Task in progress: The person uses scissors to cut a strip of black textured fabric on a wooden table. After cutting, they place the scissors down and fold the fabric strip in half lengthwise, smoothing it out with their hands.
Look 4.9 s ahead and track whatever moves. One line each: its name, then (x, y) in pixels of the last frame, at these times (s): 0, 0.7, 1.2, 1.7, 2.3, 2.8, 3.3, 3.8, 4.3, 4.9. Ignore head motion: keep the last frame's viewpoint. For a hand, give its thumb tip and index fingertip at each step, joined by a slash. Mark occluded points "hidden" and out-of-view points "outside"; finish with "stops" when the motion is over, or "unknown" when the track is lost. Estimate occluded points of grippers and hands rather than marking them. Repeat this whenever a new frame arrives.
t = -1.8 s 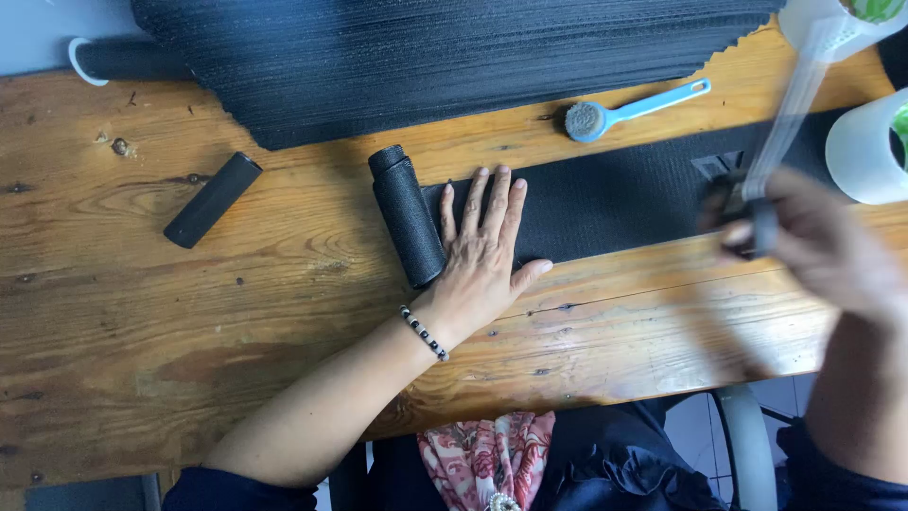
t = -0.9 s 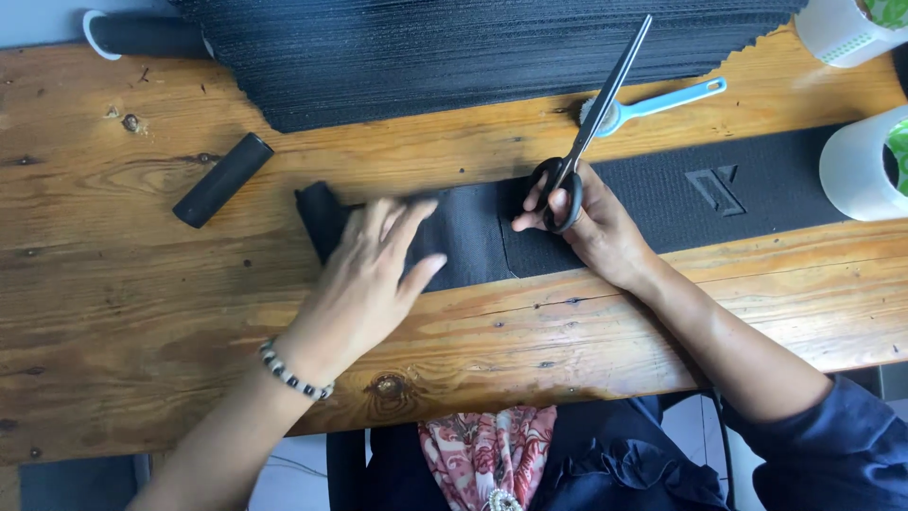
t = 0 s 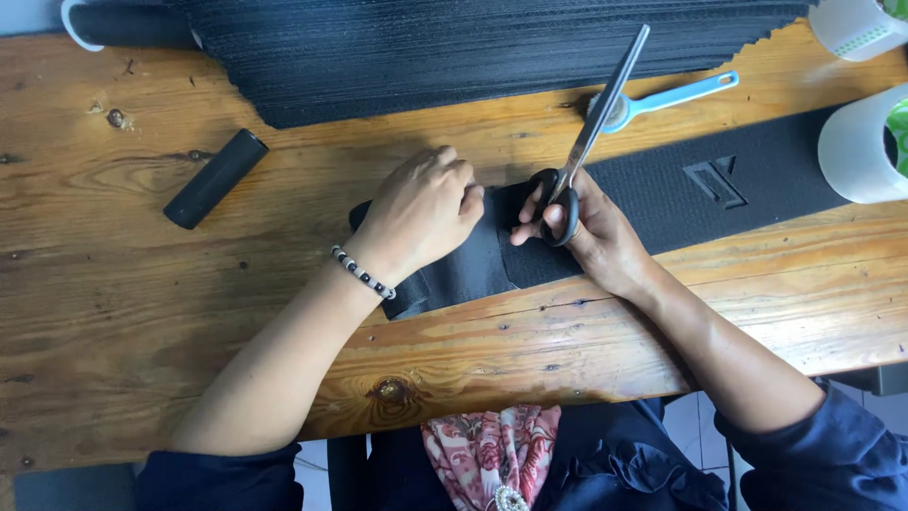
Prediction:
black-handled scissors: (570, 166) (575, 164) (576, 165) (577, 172) (578, 174) (575, 197) (575, 285) (774, 194) (758, 185) (767, 190)
left hand: (476, 188)/(464, 193) (499, 194)/(488, 202) (499, 196)/(495, 194) (502, 197)/(497, 194) (497, 197)/(492, 199) (498, 195)/(494, 203) (502, 194)/(476, 209) (502, 191)/(474, 208) (497, 192)/(460, 213) (497, 189)/(461, 207)
right hand: (546, 209)/(532, 202) (549, 208)/(534, 199) (555, 202)/(537, 196) (550, 216)/(537, 203) (545, 220)/(533, 204) (566, 240)/(545, 234) (594, 334)/(565, 358) (752, 241)/(719, 211) (734, 231)/(715, 217) (755, 245)/(726, 241)

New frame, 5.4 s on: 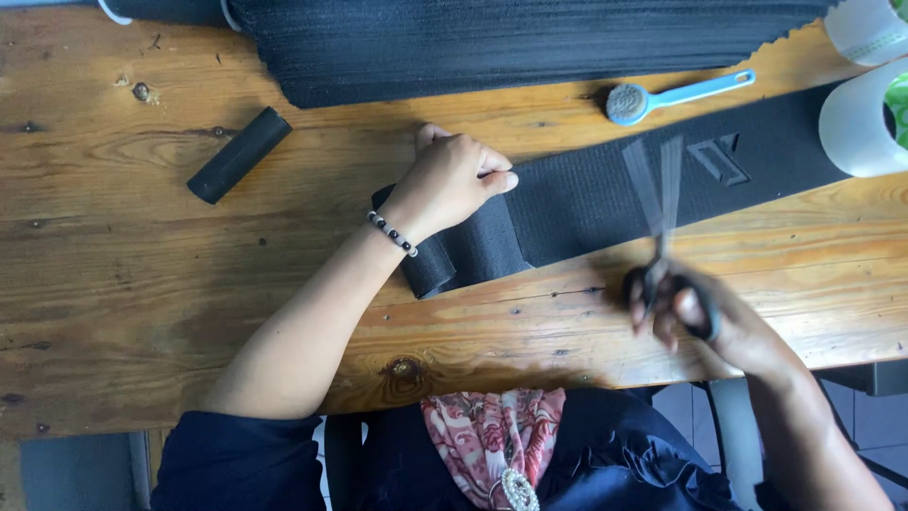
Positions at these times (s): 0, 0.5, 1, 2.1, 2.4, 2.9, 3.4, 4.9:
black-handled scissors: (661, 255) (594, 348) (561, 328) (549, 304) stops
long black fabric strip with logo: (678, 175) (672, 177) (667, 181) stops
left hand: (513, 176)/(482, 194) (516, 178)/(487, 199) (510, 174)/(477, 188) (508, 175)/(472, 179) (512, 174)/(475, 185) (514, 174)/(476, 188) stops
right hand: (688, 304)/(639, 308) (612, 385)/(611, 405) (571, 354)/(555, 371) (559, 332)/(541, 349) (560, 335)/(543, 352) (561, 331)/(545, 351) (564, 331)/(555, 354) (561, 329)/(551, 345)

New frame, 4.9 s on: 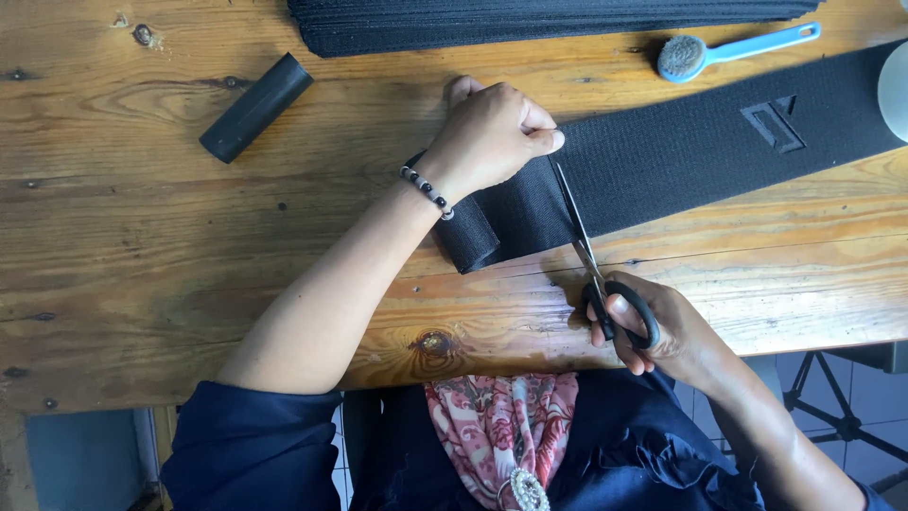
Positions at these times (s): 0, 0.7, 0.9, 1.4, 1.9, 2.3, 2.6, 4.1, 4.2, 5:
left hand: (556, 136)/(521, 154) (561, 137)/(553, 156) (562, 138)/(556, 158) (563, 136)/(552, 161) (563, 137)/(559, 157) (564, 137)/(553, 160) (566, 138)/(561, 153) stops
right hand: (612, 299)/(592, 317) (608, 304)/(593, 322) (611, 294)/(586, 314) (605, 296)/(588, 315) (603, 298)/(590, 315) (602, 286)/(582, 306) (599, 291)/(584, 309) (601, 284)/(580, 305) stops

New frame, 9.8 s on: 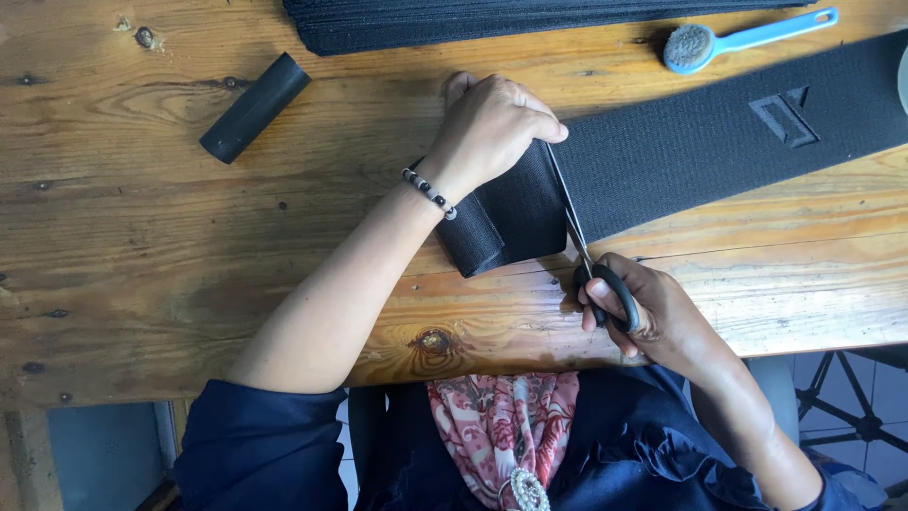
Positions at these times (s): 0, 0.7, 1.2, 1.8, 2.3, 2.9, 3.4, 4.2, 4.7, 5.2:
left hand: (565, 130)/(561, 149) (565, 129)/(558, 153) (566, 132)/(558, 152) (565, 130)/(561, 149) (566, 132)/(560, 151) (565, 133)/(558, 152) (566, 131)/(562, 146) (565, 131)/(524, 148) (563, 131)/(540, 161) (566, 132)/(549, 159)

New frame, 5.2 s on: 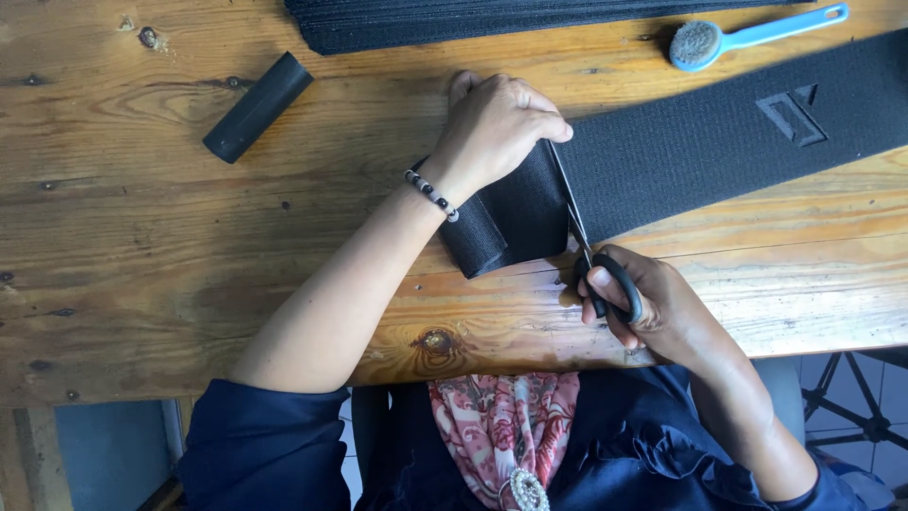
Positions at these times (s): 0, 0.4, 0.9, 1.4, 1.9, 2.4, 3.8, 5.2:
left hand: (569, 130)/(552, 157) (570, 132)/(563, 149) (568, 128)/(533, 148) (567, 132)/(528, 150) (565, 132)/(535, 157) (565, 133)/(544, 160) (569, 133)/(534, 156) (558, 125)/(538, 150)

